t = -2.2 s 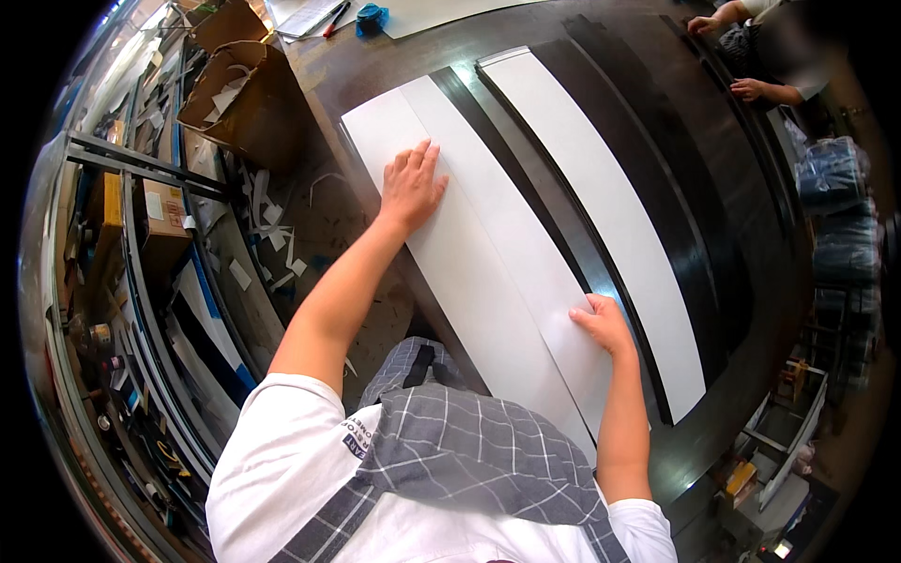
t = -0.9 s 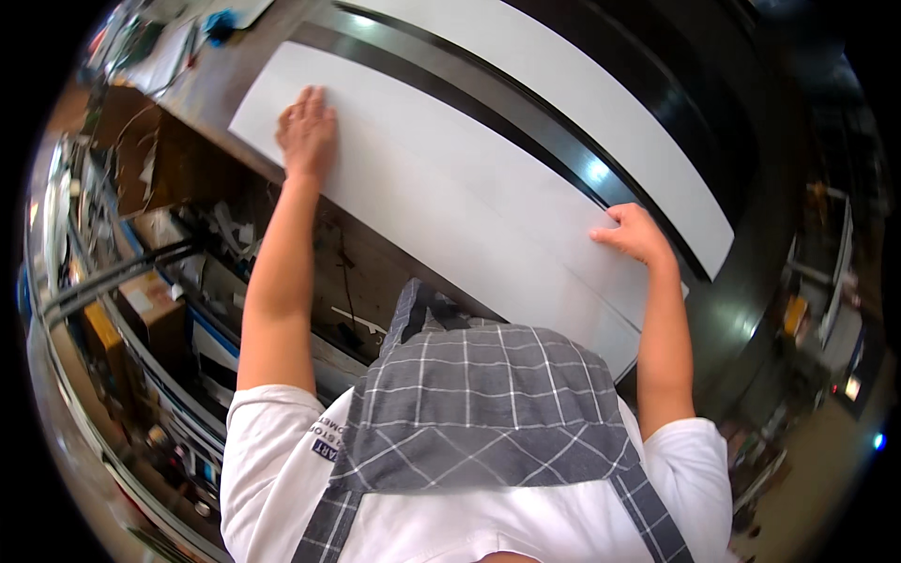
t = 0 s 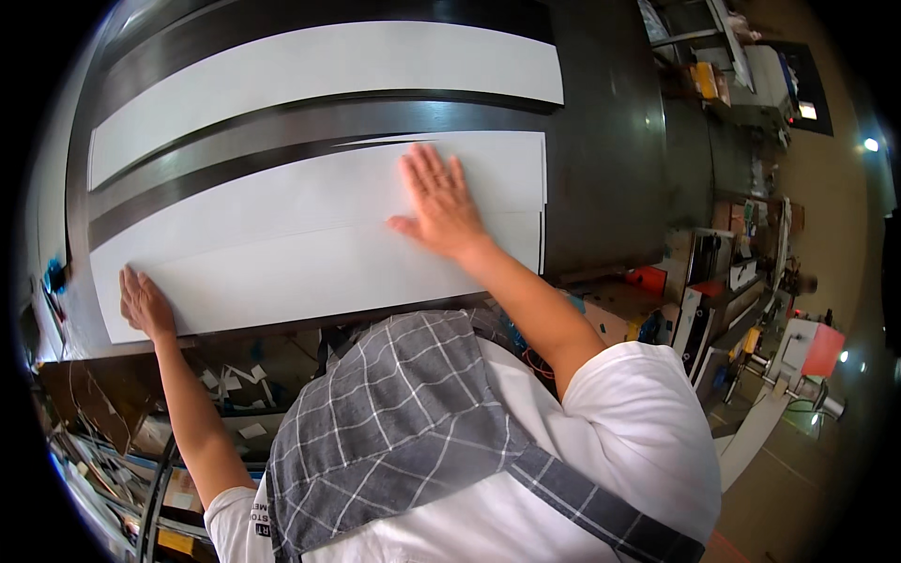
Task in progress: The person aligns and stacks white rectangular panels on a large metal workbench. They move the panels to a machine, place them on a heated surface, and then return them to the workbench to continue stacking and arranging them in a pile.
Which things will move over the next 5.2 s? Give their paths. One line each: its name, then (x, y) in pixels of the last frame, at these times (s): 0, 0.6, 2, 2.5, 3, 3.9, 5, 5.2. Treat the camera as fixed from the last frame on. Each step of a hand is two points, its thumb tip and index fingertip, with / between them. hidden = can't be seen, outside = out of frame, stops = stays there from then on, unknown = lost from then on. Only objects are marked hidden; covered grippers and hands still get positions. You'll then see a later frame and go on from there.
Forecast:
wide half-white, half-black sheet: (313, 53) (313, 53) (318, 261) (273, 272) stops
long strip, white on one side and black on the other: outside outside outside outside outside (333, 79) (263, 169) (268, 171)
left hand: (139, 279)/(124, 268) (160, 241)/(140, 228) (293, 327)/(288, 292) (282, 288)/(271, 259) (281, 269)/(273, 242) (248, 72)/(299, 56) (184, 260)/(161, 261) (194, 268)/(158, 273)
right hand: (396, 216)/(416, 154) (580, 102)/(560, 102) (536, 247)/(540, 253) (538, 50)/(527, 55) outside (517, 149)/(505, 138) (357, 163)/(369, 145) (341, 165)/(354, 147)

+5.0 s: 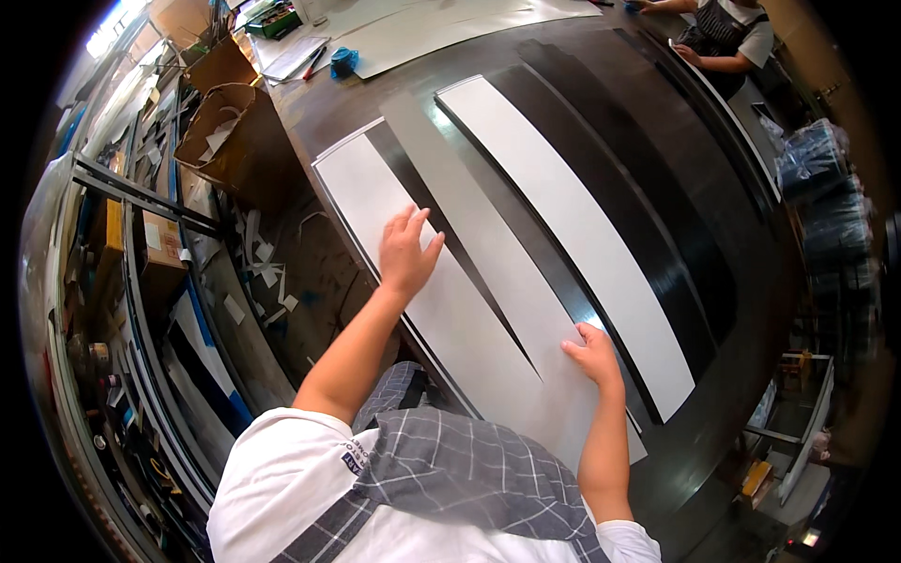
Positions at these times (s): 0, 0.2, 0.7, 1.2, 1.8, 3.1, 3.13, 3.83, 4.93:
long strip, white on one side and black on the other: (504, 260) (503, 264) (494, 262) (492, 260) (491, 259) (510, 297) (511, 298) (537, 330) (540, 341)
left hand: (442, 238)/(429, 211) (428, 245)/(408, 206) unknown
right hand: (566, 342)/(578, 342) (560, 333)/(573, 333) (550, 322)/(563, 324) (551, 323)/(567, 325) (551, 325)/(561, 323) (576, 365)/(590, 369) (575, 364)/(589, 369) (594, 394)/(603, 398) (534, 378)/(574, 361)

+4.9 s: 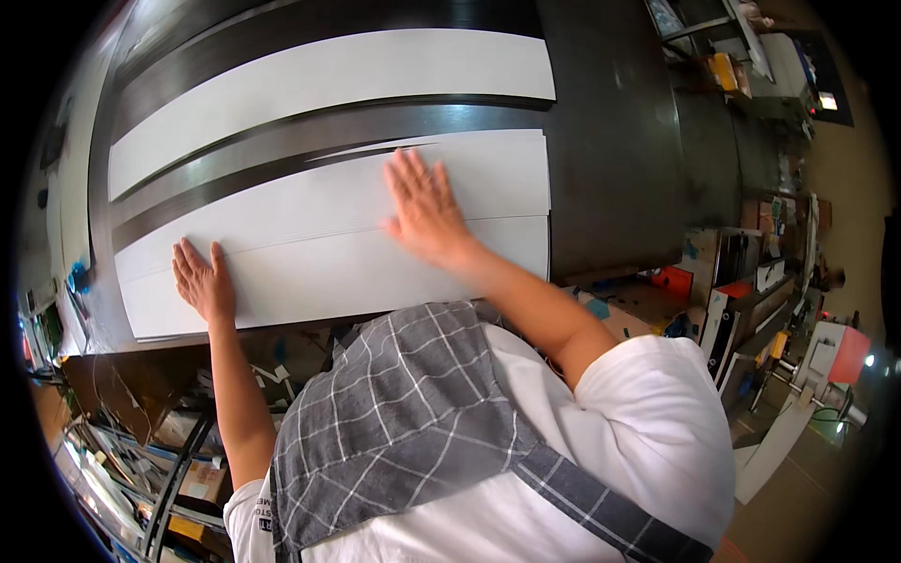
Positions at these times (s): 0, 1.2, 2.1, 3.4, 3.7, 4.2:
wide half-white, half-black sheet: (324, 68) (334, 82) (329, 262) (310, 267) stops
left hand: (217, 246)/(181, 240) (337, 130)/(304, 90) (313, 316)/(300, 278) (288, 255)/(270, 229) (290, 260)/(271, 236) (274, 135)/(284, 129)
right hand: (383, 221)/(393, 166) (578, 58)/(573, 58) (549, 222)/(563, 232) outside outside (457, 13)/(447, 8)

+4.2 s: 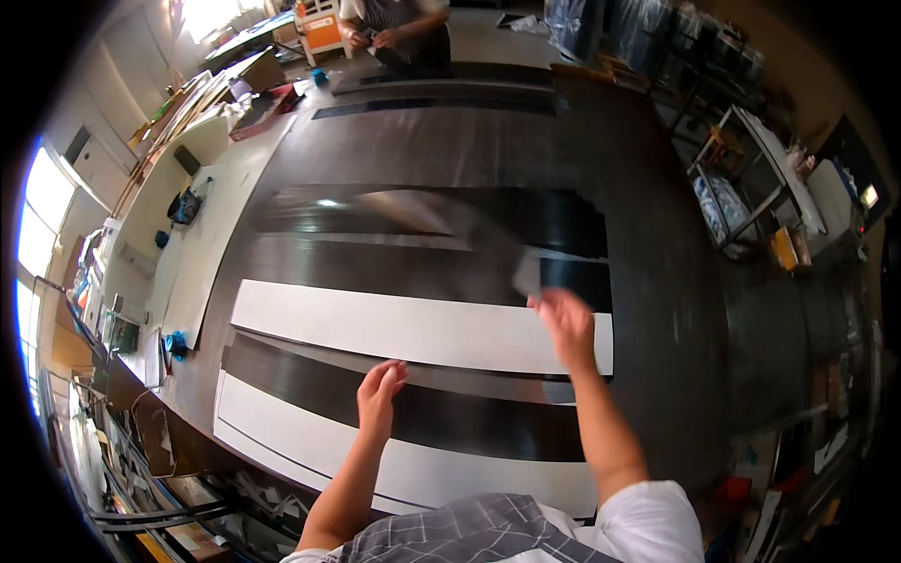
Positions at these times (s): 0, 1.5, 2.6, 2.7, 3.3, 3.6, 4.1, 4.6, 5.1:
long strip, white on one side and black on the other: (436, 220) (388, 400) (372, 399) (372, 397) (372, 401) (374, 400) (374, 399) (402, 409) (413, 412)
left hand: (391, 368)/(399, 362) (333, 433)/(298, 415) (308, 427)/(283, 415) (293, 419)/(274, 404) (281, 414)/(269, 395) (281, 414)/(269, 396) (282, 414)/(271, 397) (279, 414)/(271, 398) (271, 412)/(263, 396)
right hand: (543, 305)/(536, 298) (460, 411)/(476, 397) (414, 407)/(429, 397) (414, 408)/(431, 396) (411, 410)/(428, 397) (411, 409)/(428, 397) (410, 409)/(426, 398) (467, 420)/(482, 408) (530, 424)/(548, 414)

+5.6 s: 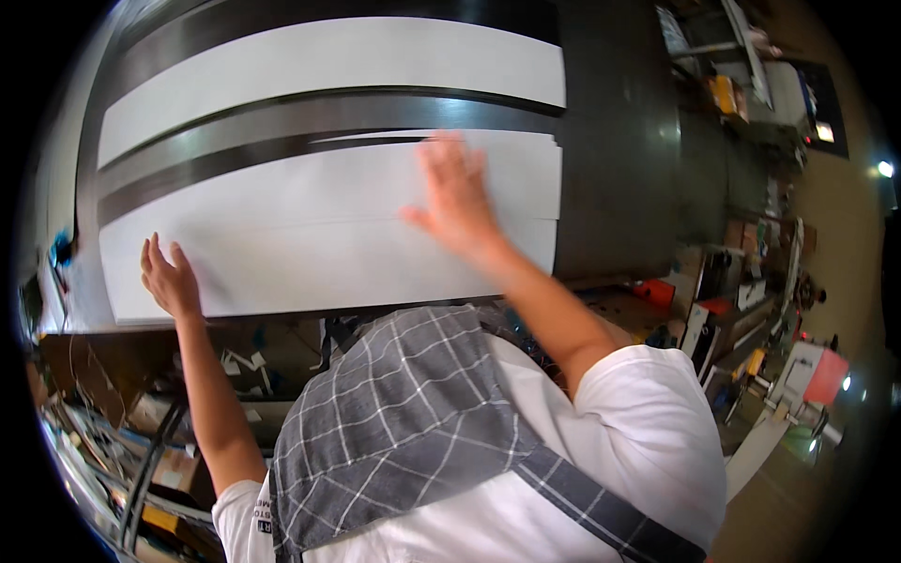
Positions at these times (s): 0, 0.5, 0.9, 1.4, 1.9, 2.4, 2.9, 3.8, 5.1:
long strip, white on one side and black on the other: (327, 186) (327, 186) (327, 186) (327, 186) (351, 182) (347, 177) (346, 173) (317, 190) (317, 190)
left hand: (172, 244)/(153, 234) (250, 218)/(210, 198) (282, 145)/(252, 110) (347, 224)/(329, 176) (351, 218)/(330, 172) (352, 214)/(332, 170) unknown
right hand: (404, 210)/(427, 147) (559, 171)/(593, 151) (586, 89)/(573, 90) (574, 185)/(565, 191) (560, 155)/(558, 146) (554, 193)/(560, 202) (548, 197)/(557, 199) (510, 199)/(546, 169) (539, 76)/(548, 74)

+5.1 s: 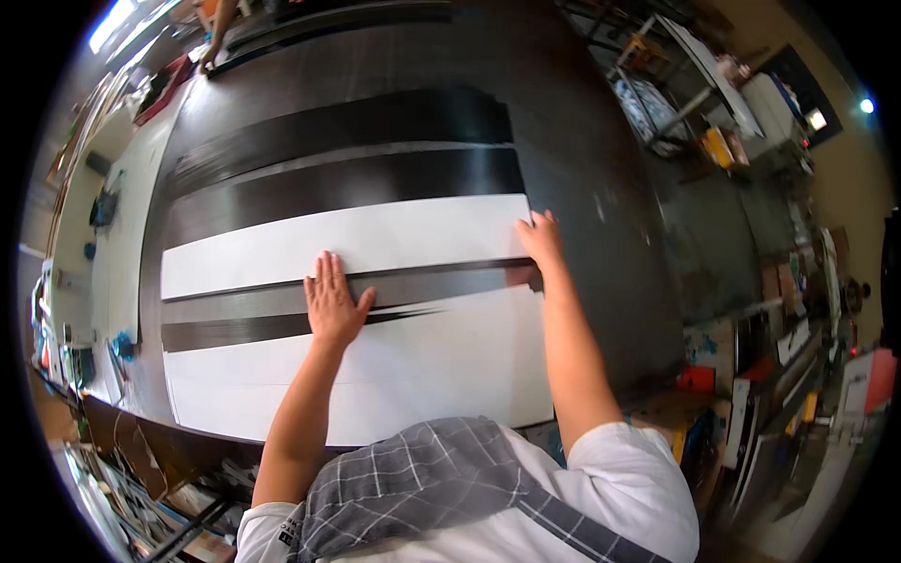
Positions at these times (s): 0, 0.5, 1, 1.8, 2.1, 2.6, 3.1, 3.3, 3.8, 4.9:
wide half-white, half-black sheet: (352, 236) (327, 239) (322, 245) (347, 376) (357, 392) stops
long strip, white on one side and black on the other: (345, 124) (345, 124) (345, 124) (345, 124) (345, 124) (345, 124) (345, 124) (333, 134) (329, 133) (346, 215)
left hand: (369, 291)/(333, 255) (392, 287)/(354, 251) (358, 297)/(335, 255) (306, 413)/(312, 400) (325, 442)/(324, 421) (326, 403)/(297, 374) (327, 408)/(298, 381) (328, 407)/(300, 380) (307, 384)/(292, 365) (327, 236)/(330, 220)
right hand: (517, 222)/(528, 215) (527, 212)/(537, 208) (562, 199)/(551, 196) (539, 362)/(538, 367) (540, 370)/(552, 377) (497, 151)/(492, 162) (490, 108)/(488, 119) (489, 106)/(490, 114) (481, 123)/(478, 121) (567, 323)/(609, 264)

